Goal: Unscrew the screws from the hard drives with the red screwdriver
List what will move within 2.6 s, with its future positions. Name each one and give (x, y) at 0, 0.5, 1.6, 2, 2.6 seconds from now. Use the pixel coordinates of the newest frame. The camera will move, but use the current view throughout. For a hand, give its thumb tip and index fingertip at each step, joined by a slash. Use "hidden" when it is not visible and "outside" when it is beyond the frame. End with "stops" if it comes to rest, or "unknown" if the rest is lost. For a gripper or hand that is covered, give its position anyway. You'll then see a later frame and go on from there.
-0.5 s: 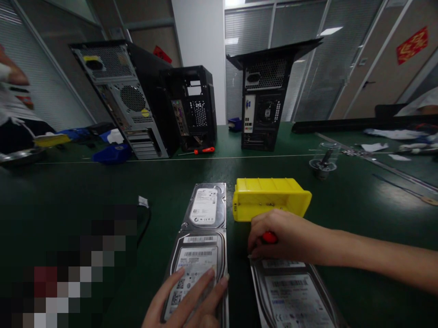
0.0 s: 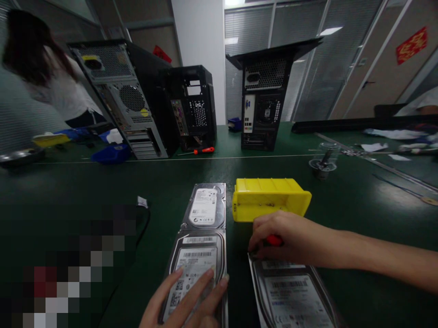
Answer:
red and black screwdriver: (274, 241) (273, 244) (278, 254) (281, 255) hidden
right hand: (261, 257)/(251, 257) (261, 254)/(252, 256) (265, 259)/(253, 259) (266, 258)/(259, 262) (263, 257)/(256, 263)

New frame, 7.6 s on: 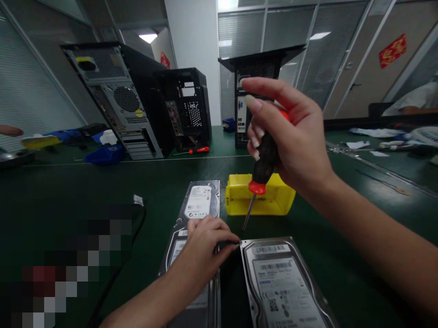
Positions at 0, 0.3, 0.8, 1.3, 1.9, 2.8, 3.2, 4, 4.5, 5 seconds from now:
red and black screwdriver: (264, 166) (259, 172) (257, 173) (256, 176) stops
right hand: (254, 103)/(243, 84) (247, 114)/(231, 97) (243, 118)/(227, 99) (238, 121)/(225, 101) (241, 121)/(227, 101) (242, 120)/(229, 98) (241, 120)/(227, 100) (240, 121)/(225, 110) stops

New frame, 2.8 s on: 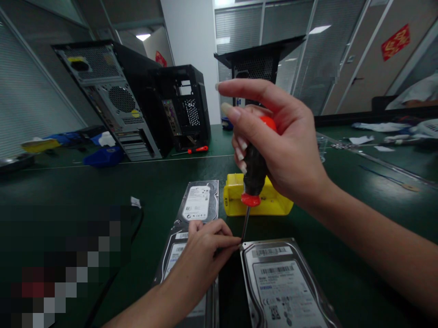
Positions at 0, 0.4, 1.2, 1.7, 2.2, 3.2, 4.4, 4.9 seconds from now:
red and black screwdriver: (254, 176) (253, 176) (251, 178) (252, 179) (253, 179) (241, 181) (237, 177) (249, 175)
right hand: (234, 114)/(219, 89) (233, 114)/(218, 93) (232, 115)/(215, 103) (231, 113)/(212, 102) (231, 112)/(211, 101) (230, 112)/(210, 122) (224, 142)/(196, 131) (256, 156)/(215, 138)

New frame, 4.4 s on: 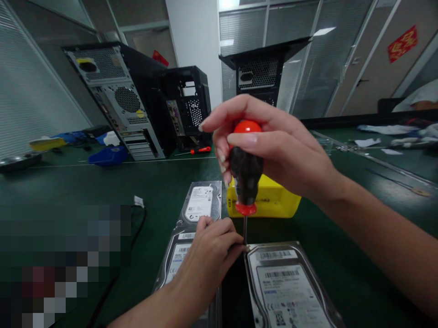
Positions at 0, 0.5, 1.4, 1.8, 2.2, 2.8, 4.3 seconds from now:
red and black screwdriver: (246, 178) (258, 176) (249, 183) (255, 184) hidden hidden (253, 185)
left hand: (238, 244)/(244, 249) (237, 247)/(247, 247) (240, 247)/(247, 246) (239, 247)/(247, 249) (245, 246)/(250, 232) (245, 243)/(248, 244) (241, 249)/(245, 248)
right hand: (234, 142)/(206, 131) (265, 156)/(224, 137) (239, 175)/(227, 160) unknown

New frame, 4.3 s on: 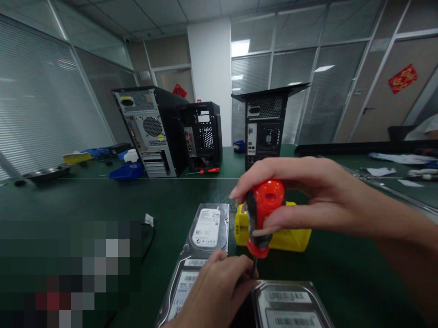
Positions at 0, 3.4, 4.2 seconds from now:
red and black screwdriver: (263, 224) (277, 236) (268, 234)
right hand: (267, 233)/(237, 200) (261, 243)/(255, 207) (256, 238)/(254, 209)

